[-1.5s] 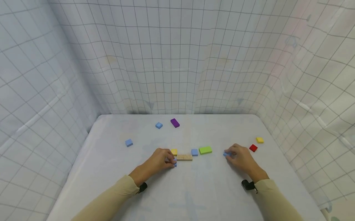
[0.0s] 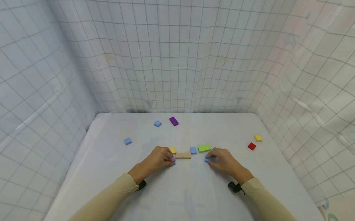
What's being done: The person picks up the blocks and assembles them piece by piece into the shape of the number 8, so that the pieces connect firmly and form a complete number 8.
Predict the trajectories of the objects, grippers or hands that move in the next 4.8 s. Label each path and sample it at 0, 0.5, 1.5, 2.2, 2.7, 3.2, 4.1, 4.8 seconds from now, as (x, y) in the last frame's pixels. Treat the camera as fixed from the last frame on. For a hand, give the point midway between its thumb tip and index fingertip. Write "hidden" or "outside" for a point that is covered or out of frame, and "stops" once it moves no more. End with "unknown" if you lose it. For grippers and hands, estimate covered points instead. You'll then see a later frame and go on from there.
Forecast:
light blue square block with number 5: (207, 160) (202, 160) (196, 161) stops
right hand: (201, 161) (196, 162) (191, 162) (189, 162) (189, 162) (189, 162) (196, 160) (214, 152)

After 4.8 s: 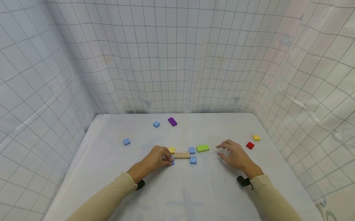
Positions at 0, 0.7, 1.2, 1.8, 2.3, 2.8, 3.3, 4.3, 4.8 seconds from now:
red square block: (250, 145) (250, 145) (250, 145) (249, 145) (246, 147) (240, 150) (235, 153) (223, 156) (220, 158)
right hand: (212, 152) (235, 144) (240, 144) (241, 146) (238, 148) (233, 151) (228, 154) (217, 158) (214, 159)

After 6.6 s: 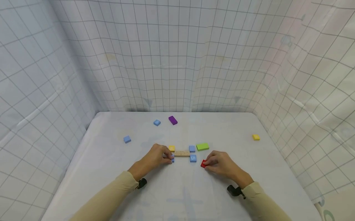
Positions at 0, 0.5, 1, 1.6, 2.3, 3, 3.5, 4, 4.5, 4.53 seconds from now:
red square block: (204, 164) (199, 166) (196, 167) (193, 166) stops
left hand: (167, 159) (167, 160) (167, 160) (167, 160) (167, 160) (166, 160) (167, 160) (165, 156) (145, 141) (143, 140)
right hand: (200, 167) (194, 169) (191, 170) (188, 169) stops

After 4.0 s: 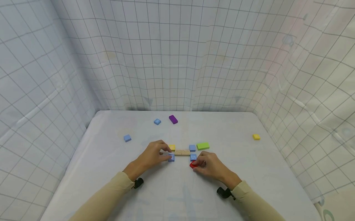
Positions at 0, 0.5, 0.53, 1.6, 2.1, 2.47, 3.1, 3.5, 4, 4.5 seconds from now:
light blue square block: (127, 138) (127, 138) (127, 138) (129, 139) (129, 139) (130, 141) (134, 145) (137, 147) (141, 149) (145, 153)
left hand: (165, 155) (145, 140) (144, 140) (123, 139) (123, 141) (124, 143) (128, 145) (131, 148) (135, 150) (141, 153)

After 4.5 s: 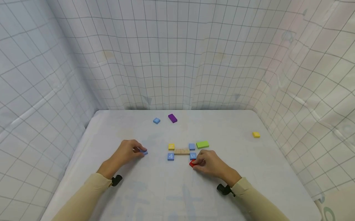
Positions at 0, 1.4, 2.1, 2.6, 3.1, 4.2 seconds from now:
light blue square block: (144, 152) (161, 164) (167, 167) (170, 166) stops
left hand: (140, 152) (156, 165) (161, 167) (164, 167) stops

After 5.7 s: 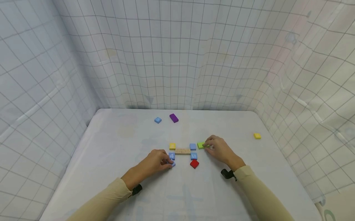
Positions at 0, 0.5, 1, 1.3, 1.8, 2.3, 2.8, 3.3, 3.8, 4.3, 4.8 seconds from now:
lime green rectangular block: (204, 145) (204, 146) (205, 150) (205, 152) (207, 154) (208, 158) (208, 162) (207, 166) (205, 169) (202, 171) (199, 173)
right hand: (199, 148) (200, 149) (202, 153) (202, 155) (203, 157) (205, 161) (205, 165) (205, 169) (203, 171) (200, 174) (196, 176)

